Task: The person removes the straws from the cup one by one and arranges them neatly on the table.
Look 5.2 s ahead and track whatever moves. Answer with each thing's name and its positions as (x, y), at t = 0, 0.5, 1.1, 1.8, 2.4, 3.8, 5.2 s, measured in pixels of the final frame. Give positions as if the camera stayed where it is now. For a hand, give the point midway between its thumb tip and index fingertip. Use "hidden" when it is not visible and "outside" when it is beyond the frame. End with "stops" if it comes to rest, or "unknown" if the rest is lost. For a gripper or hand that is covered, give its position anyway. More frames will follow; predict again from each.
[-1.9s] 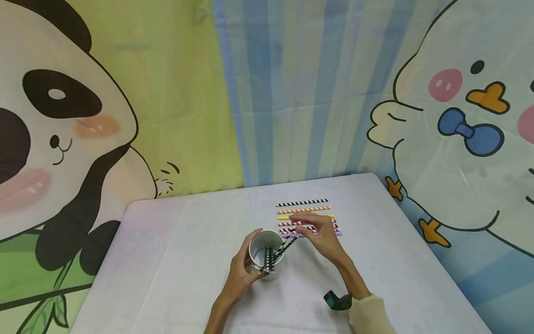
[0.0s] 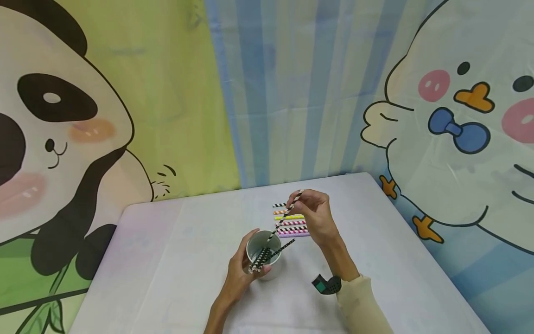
black and white striped straw: (285, 215) (306, 200) (324, 195) (331, 193) (337, 193) (349, 192) (351, 198)
right hand: (290, 202) (314, 186) (329, 179) (333, 179) (337, 179) (333, 190) (333, 198)

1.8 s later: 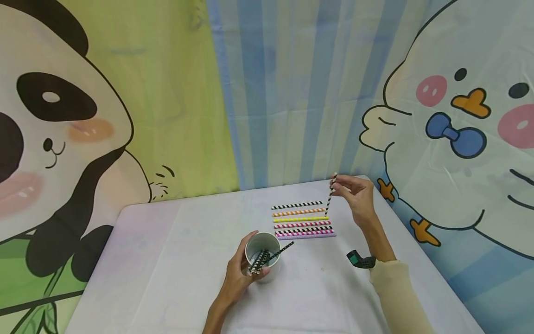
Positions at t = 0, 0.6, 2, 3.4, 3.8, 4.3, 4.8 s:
black and white striped straw: (330, 196) (336, 195) (347, 194) (349, 200) stops
right hand: (332, 182) (335, 182) (332, 192) (332, 201) stops

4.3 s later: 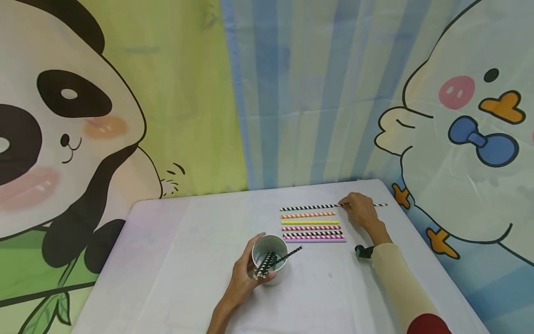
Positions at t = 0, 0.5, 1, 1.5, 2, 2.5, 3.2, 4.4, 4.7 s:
black dotted straw: (287, 256) (287, 256) (287, 256) (287, 256) (287, 256) (287, 256) (286, 256) (288, 245) (291, 241)
right hand: (341, 205) (341, 206) (341, 207) (339, 197) (323, 209) (300, 247) (290, 250) (290, 231) (295, 225)

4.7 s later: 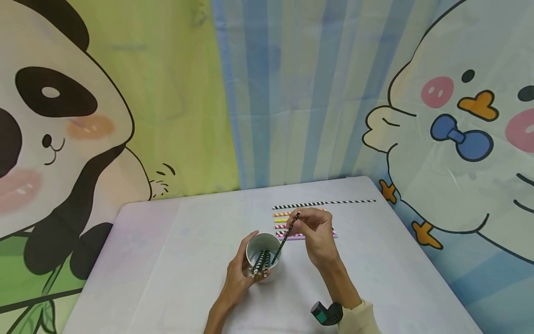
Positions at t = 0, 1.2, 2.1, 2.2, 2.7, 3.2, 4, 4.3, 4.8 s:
black dotted straw: (285, 238) (317, 219) (338, 208) (340, 208) (348, 208) (351, 210) (356, 207) stops
right hand: (289, 222) (327, 202) (344, 192) (345, 192) (346, 194) (340, 198) (337, 204) (336, 207) (335, 209)

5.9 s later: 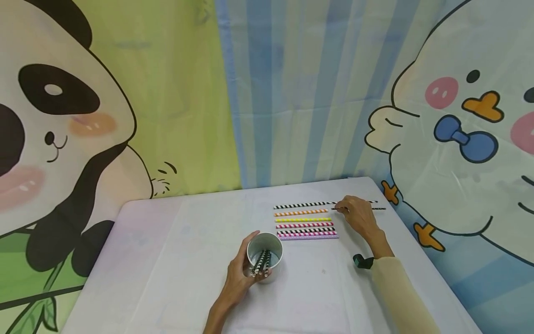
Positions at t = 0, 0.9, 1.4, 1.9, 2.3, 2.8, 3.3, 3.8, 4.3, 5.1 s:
right hand: (337, 209) (336, 209) (335, 209) (334, 210) (334, 210) (335, 202) (318, 212) (298, 240) (271, 267) (263, 274)

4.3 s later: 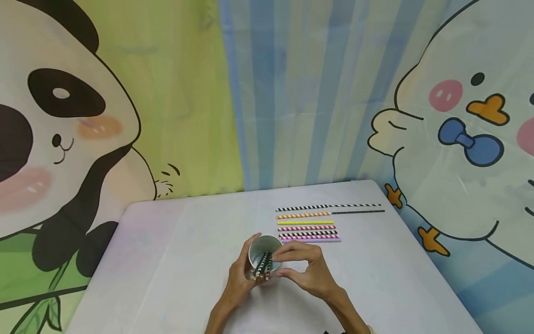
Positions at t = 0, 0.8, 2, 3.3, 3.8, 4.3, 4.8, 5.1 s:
black and white patterned straw: (269, 265) (268, 266) (272, 256) (275, 248) (281, 242) (295, 237) (311, 232) (322, 225)
right hand: (272, 269) (264, 276) (270, 254) (273, 242) (283, 236) (300, 229) (316, 222) (327, 214)

